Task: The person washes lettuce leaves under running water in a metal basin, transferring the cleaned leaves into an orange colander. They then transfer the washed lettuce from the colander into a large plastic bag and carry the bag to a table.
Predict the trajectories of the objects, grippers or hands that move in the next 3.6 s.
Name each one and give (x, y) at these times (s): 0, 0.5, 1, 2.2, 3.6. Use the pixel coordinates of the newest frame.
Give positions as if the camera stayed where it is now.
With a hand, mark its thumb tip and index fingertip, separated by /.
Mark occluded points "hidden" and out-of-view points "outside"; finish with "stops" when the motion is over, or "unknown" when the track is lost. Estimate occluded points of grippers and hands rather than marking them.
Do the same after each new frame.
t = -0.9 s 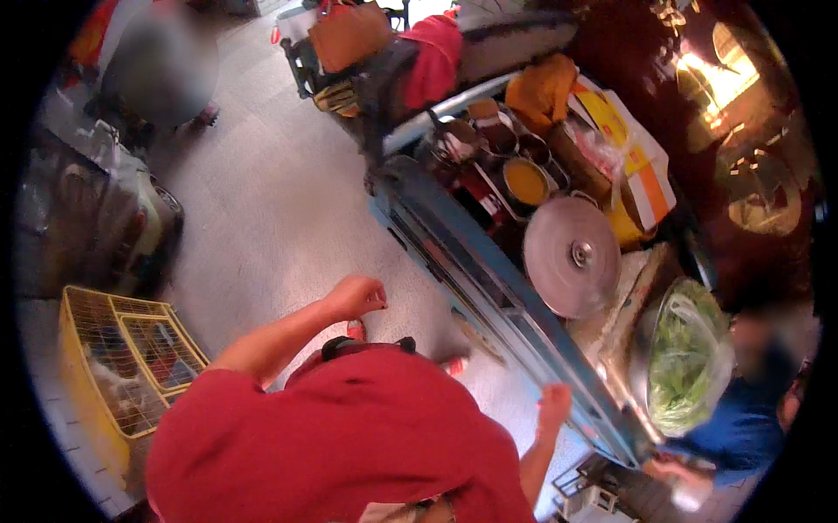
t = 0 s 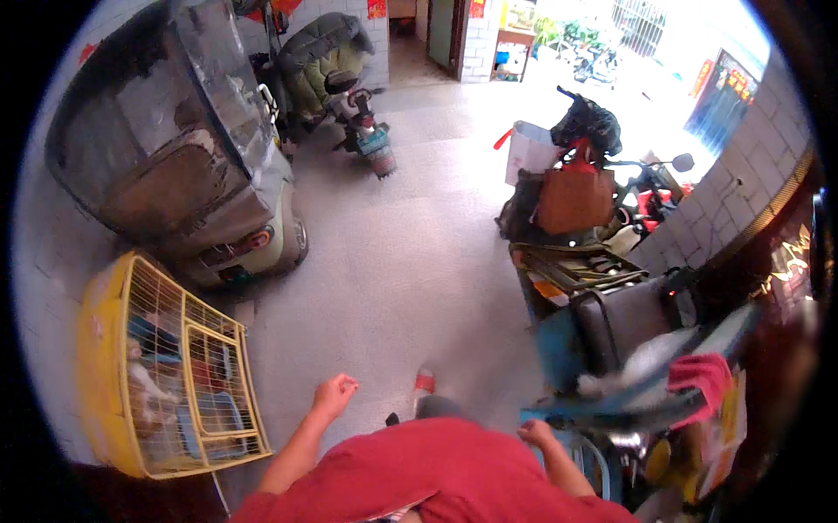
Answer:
left hand: (354, 390)/(349, 386) (301, 370)/(299, 371) (328, 199)/(329, 200) (396, 96)/(394, 98) (389, 60)/(388, 62)
right hand: (514, 434)/(519, 434) (509, 295)/(513, 295) (499, 247)/(505, 246) outside (422, 11)/(421, 11)

